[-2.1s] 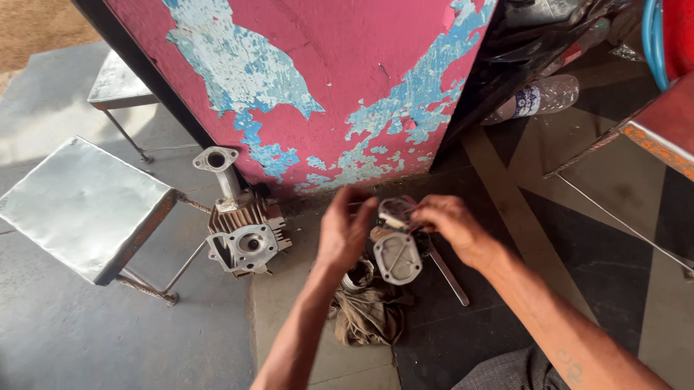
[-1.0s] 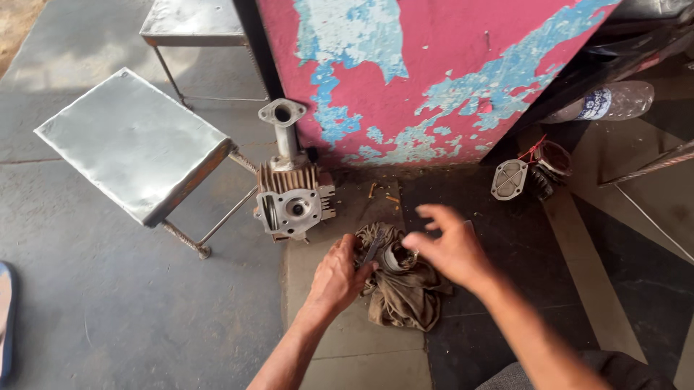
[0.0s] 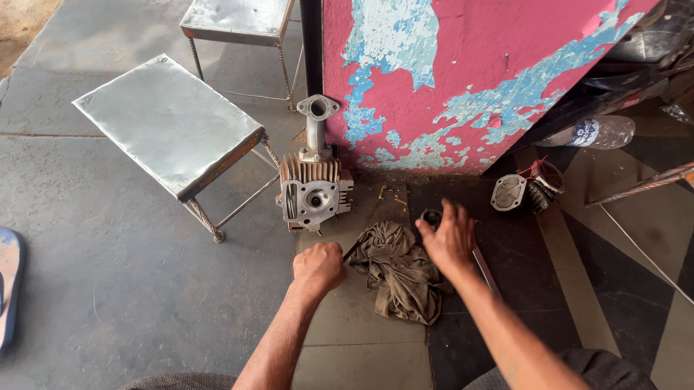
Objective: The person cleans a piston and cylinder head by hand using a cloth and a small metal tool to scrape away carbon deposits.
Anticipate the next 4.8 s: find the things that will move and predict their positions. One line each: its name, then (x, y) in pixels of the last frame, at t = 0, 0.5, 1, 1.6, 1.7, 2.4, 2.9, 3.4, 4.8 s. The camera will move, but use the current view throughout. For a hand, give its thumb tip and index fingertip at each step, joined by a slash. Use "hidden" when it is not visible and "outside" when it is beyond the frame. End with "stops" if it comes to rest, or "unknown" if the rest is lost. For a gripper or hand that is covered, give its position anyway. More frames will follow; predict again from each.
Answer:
bunch of metal engine covers tied with red wire: (526, 188) (526, 188) (526, 188) (477, 186) (481, 193) stops
round metal piston: (432, 219) (429, 222) (429, 222) (429, 222) (429, 222) (429, 222) (429, 222) (427, 219) (376, 224)
dirty brown cloth: (397, 272) (393, 250) (390, 261) (386, 259) (390, 260) (385, 259) (394, 268) stops
small dark scraper blade: (350, 251) (341, 238) hidden hidden hidden hidden hidden (366, 228) (419, 256)
left hand: (331, 263)/(332, 260) (327, 252)/(324, 252) (354, 261)/(353, 261) (365, 257)/(363, 254) (367, 255)/(366, 253) (368, 257)/(375, 255) (358, 272)/(367, 264) (359, 238)/(355, 238) (351, 213)/(371, 226)
right hand: (418, 221)/(446, 199) (410, 236)/(404, 212) (420, 248)/(432, 228) (477, 197)/(489, 176) (449, 209)/(450, 189) (402, 260)/(419, 240) (432, 265)/(412, 242) (416, 229)/(436, 202) (416, 259)/(412, 259)

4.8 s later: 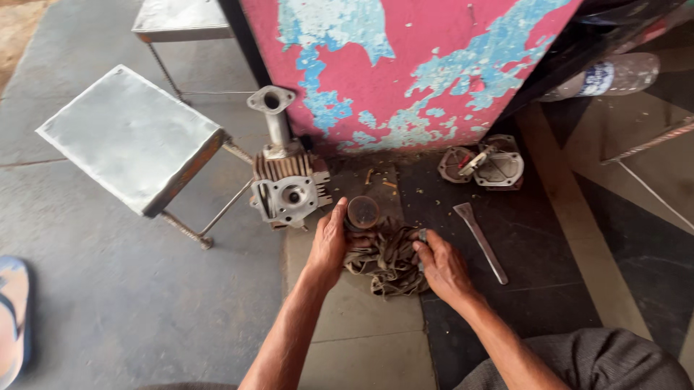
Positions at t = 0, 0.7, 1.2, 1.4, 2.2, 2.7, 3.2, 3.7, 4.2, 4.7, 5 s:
round metal piston: (362, 213) (373, 234) (382, 237) (380, 239) (372, 236) (377, 233) (384, 226) stops
small dark scraper blade: (422, 239) (430, 241) (450, 237) (426, 239) (412, 240) (409, 237) (412, 229) (405, 235) hidden hidden hidden
left hand: (340, 202)/(364, 214) (392, 251)/(355, 227) (400, 256)/(375, 218) (402, 259)/(380, 220) (404, 249)/(378, 221) (403, 244)/(380, 215) (405, 243)/(379, 212) (402, 241)/(379, 210) stops
right hand: (418, 244)/(415, 243) (429, 233)/(428, 219) (440, 239)/(447, 231) (439, 243)/(442, 235) (416, 246)/(414, 229) (412, 241)/(412, 226) (412, 232)/(411, 219) (409, 238)/(408, 228) (407, 231)/(405, 222) stops

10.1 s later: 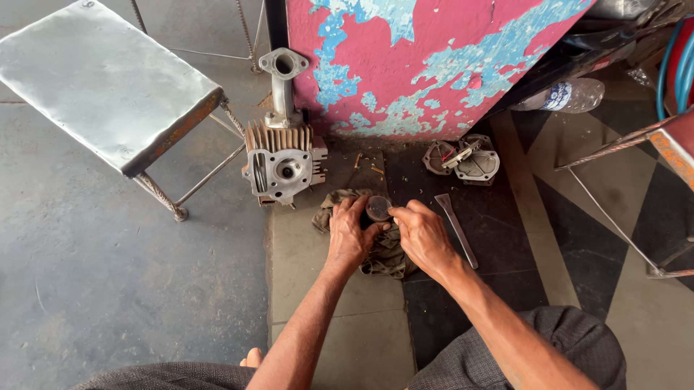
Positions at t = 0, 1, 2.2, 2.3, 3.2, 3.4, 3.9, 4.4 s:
small dark scraper blade: hidden hidden hidden hidden hidden (410, 176) (402, 209) (402, 211)
right hand: (402, 219)/(394, 211) (396, 221)/(387, 212) (392, 217)/(384, 208) (393, 220)/(384, 209) (389, 213)/(384, 204) (418, 182)/(411, 172) (408, 214)/(406, 204) (411, 219)/(410, 210)

